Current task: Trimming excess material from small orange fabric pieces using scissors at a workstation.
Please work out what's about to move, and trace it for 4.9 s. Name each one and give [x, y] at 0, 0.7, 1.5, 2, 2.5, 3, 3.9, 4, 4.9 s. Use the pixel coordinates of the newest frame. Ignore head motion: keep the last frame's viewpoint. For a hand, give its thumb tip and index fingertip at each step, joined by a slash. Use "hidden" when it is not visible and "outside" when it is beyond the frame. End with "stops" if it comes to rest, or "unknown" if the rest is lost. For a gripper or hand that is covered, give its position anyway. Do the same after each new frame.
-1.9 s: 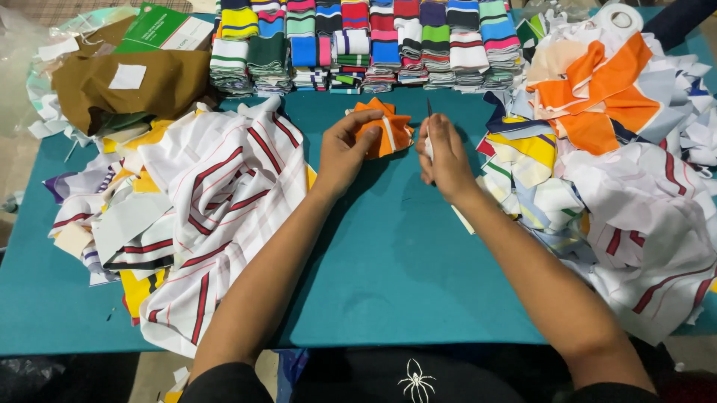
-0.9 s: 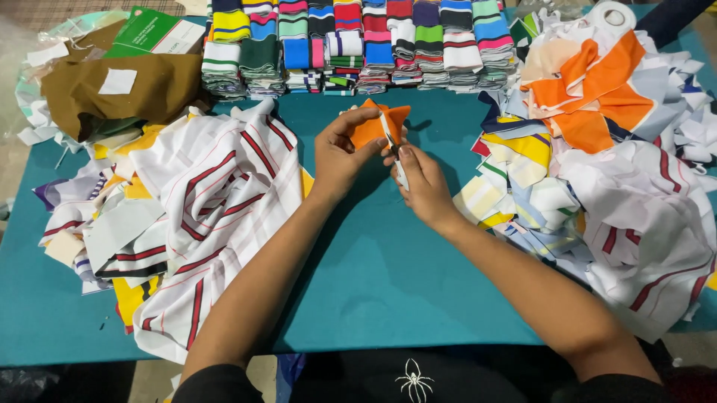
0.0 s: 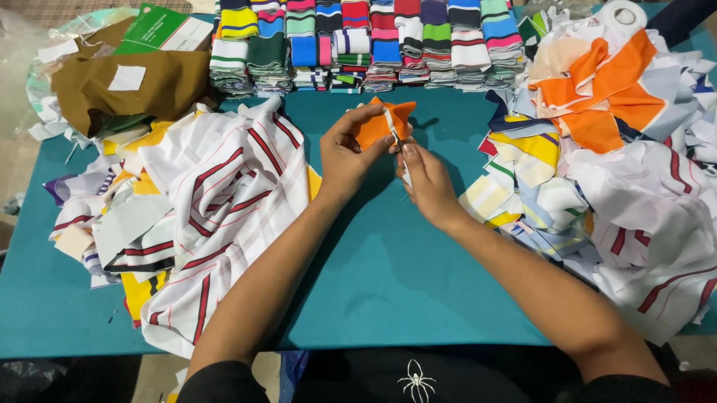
orange and peach fabric strip with white stripe: [383, 123] [388, 124] [392, 126] [392, 125] [392, 125] [393, 125] [382, 119] [378, 117] [395, 138]
white-handled thread snip scissors: [403, 161] [405, 159] [405, 160] [408, 159] [409, 161] [408, 159] [408, 155] [417, 153] [444, 126]
left hand: [391, 137]/[377, 104] [400, 142]/[387, 107] [406, 149]/[391, 105] [403, 148]/[387, 104] [411, 156]/[398, 107] [414, 159]/[401, 108] [393, 140]/[371, 94] [381, 127]/[359, 91] [377, 134]/[391, 114]
right hand: [409, 143]/[396, 168] [412, 143]/[396, 162] [411, 143]/[397, 166] [415, 139]/[397, 164] [415, 137]/[403, 167] [415, 137]/[406, 165] [411, 133]/[405, 165] [421, 130]/[413, 152] [420, 130]/[424, 128]

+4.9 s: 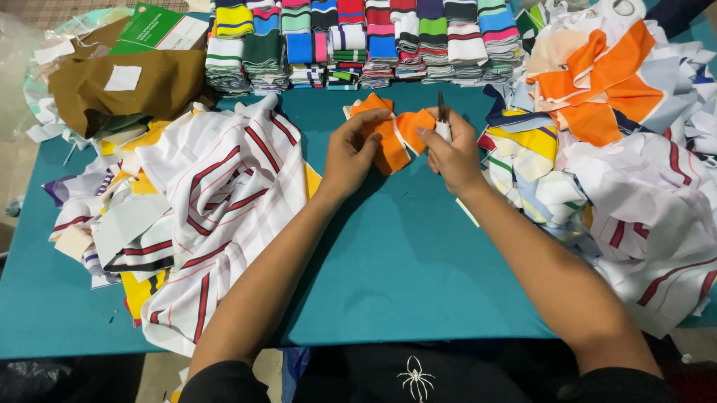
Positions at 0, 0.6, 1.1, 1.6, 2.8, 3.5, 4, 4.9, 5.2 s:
orange and peach fabric strip with white stripe: [393, 134] [402, 132] [401, 148] [385, 122] [381, 117] [386, 117] [387, 117] [389, 122] [391, 121]
white-handled thread snip scissors: [443, 121] [451, 102] [423, 86] [428, 130] [407, 157] stops
left hand: [376, 131]/[389, 110] [385, 167]/[423, 141] [388, 134]/[412, 109] [397, 152]/[389, 91] [384, 133]/[369, 86] [394, 144]/[381, 92] [396, 144]/[377, 88] [401, 147]/[386, 87] [406, 154]/[395, 93]
right hand: [418, 126]/[422, 124] [439, 89]/[417, 69] [395, 87]/[410, 55] [403, 147]/[411, 137] [412, 134]/[401, 167] [416, 136]/[405, 166] [411, 134]/[405, 166] [416, 138]/[401, 160] [417, 132]/[404, 157]

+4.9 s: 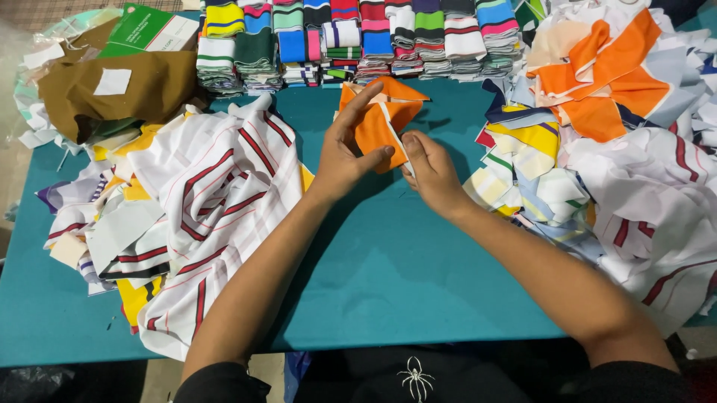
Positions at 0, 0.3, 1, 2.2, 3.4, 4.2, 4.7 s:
orange and peach fabric strip with white stripe: [383, 121] [385, 120] [384, 123] [387, 127] [382, 121] [407, 77] [405, 115]
white-handled thread snip scissors: [404, 159] [407, 156] [408, 156] [410, 156] [430, 127] [477, 74] [451, 67]
left hand: [396, 146]/[378, 86] [401, 154]/[388, 92] [405, 156]/[394, 92] [410, 165]/[400, 92] [372, 120]/[375, 87] [394, 76]/[399, 26] [395, 98]/[408, 70]
right hand: [411, 137]/[397, 159] [412, 131]/[400, 156] [413, 130]/[404, 157] [413, 128]/[410, 160] [407, 128]/[413, 128] [443, 96]/[467, 85] [416, 83]/[423, 75]

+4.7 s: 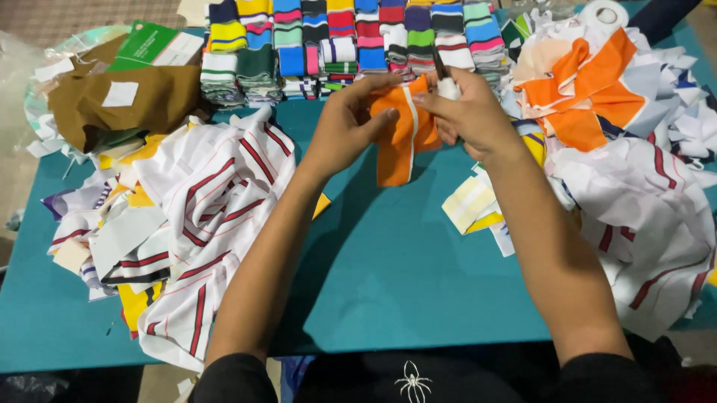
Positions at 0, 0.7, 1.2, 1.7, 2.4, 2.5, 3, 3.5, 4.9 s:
orange and peach fabric strip with white stripe: [401, 125] [405, 114] [393, 110] [392, 120] [374, 109] [370, 106] [374, 97] [374, 95] [381, 105]
white-handled thread snip scissors: [445, 81] [469, 69] [454, 75] [452, 76] [419, 116] [413, 123] [404, 125] [402, 130] [404, 134]
left hand: [392, 109]/[404, 83] [357, 83]/[367, 136] [370, 82]/[363, 73] [381, 100]/[401, 73] [372, 86]/[352, 34] [373, 88]/[346, 23] [387, 96]/[351, 19] [391, 94]/[339, 18] [404, 114]/[352, 30]
right hand: [412, 95]/[419, 88] [439, 84]/[449, 79] [417, 91]/[423, 63] [414, 87]/[425, 71] [420, 93]/[397, 125] [419, 94]/[390, 133] [414, 104]/[388, 137] [410, 107]/[391, 138] [411, 111]/[391, 126]

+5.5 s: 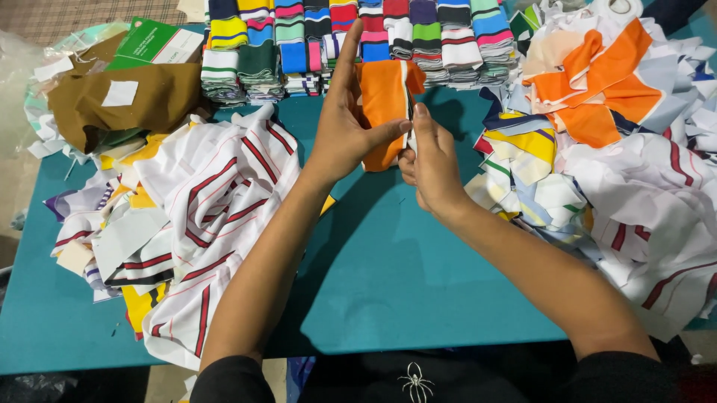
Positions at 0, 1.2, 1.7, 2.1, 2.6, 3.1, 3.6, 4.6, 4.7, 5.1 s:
orange and peach fabric strip with white stripe: [387, 110] [401, 113] [402, 114] [377, 117] [377, 140] [390, 132] [388, 124] [375, 113] [367, 94] [390, 116]
white-handled thread snip scissors: [411, 129] [423, 118] [424, 123] [415, 120] [402, 142] [442, 120] [447, 103] [423, 105] [431, 94] [436, 85]
left hand: [411, 119]/[358, 26] [424, 138]/[382, 31] [425, 141]/[387, 31] [375, 105]/[348, 49] [346, 118]/[348, 91] [339, 113]/[336, 84] [344, 105]/[346, 79] [377, 112]/[344, 47] [387, 101]/[343, 46] [367, 88]/[413, 138]
right hand: [420, 107]/[408, 134] [435, 99]/[423, 103] [434, 98]/[422, 130] [393, 115]/[407, 130] [404, 141]/[401, 135] [435, 119]/[433, 110] [440, 100]/[441, 103] [397, 114]/[404, 112] [403, 104]/[411, 106] [414, 88]/[413, 106]

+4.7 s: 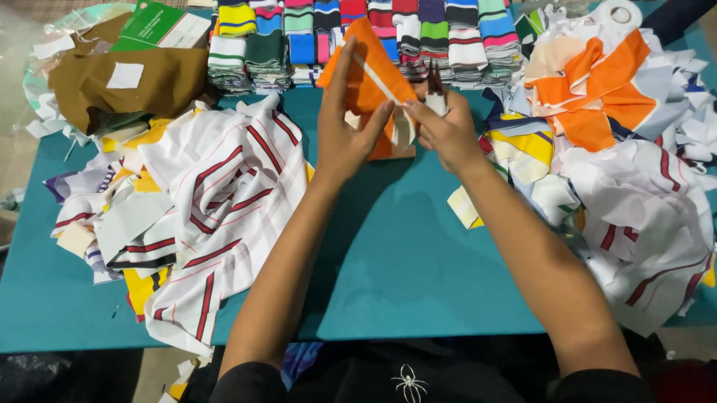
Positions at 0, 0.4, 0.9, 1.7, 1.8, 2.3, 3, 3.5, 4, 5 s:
orange and peach fabric strip with white stripe: [372, 92] [394, 115] [383, 135] [377, 131] [374, 131] [378, 129] stops
white-handled thread snip scissors: [435, 95] [440, 87] [424, 113] [393, 155] [394, 155] [399, 153] [399, 151] [401, 153] stops
left hand: [393, 100]/[351, 44] [374, 87]/[415, 138] [378, 110]/[368, 108] [362, 117]/[361, 93] [365, 122]/[360, 95] [388, 136]/[382, 97] [389, 137]/[374, 95] [395, 144]/[379, 95] [400, 149]/[382, 96] [402, 154]/[385, 96]
right hand: [407, 103]/[415, 106] [419, 89]/[417, 106] [399, 127]/[413, 120] [399, 130]/[390, 173] [399, 130]/[390, 174] [405, 129]/[394, 171] [402, 132]/[393, 165] [405, 131]/[395, 162] [410, 130]/[397, 160] [412, 129]/[400, 162]

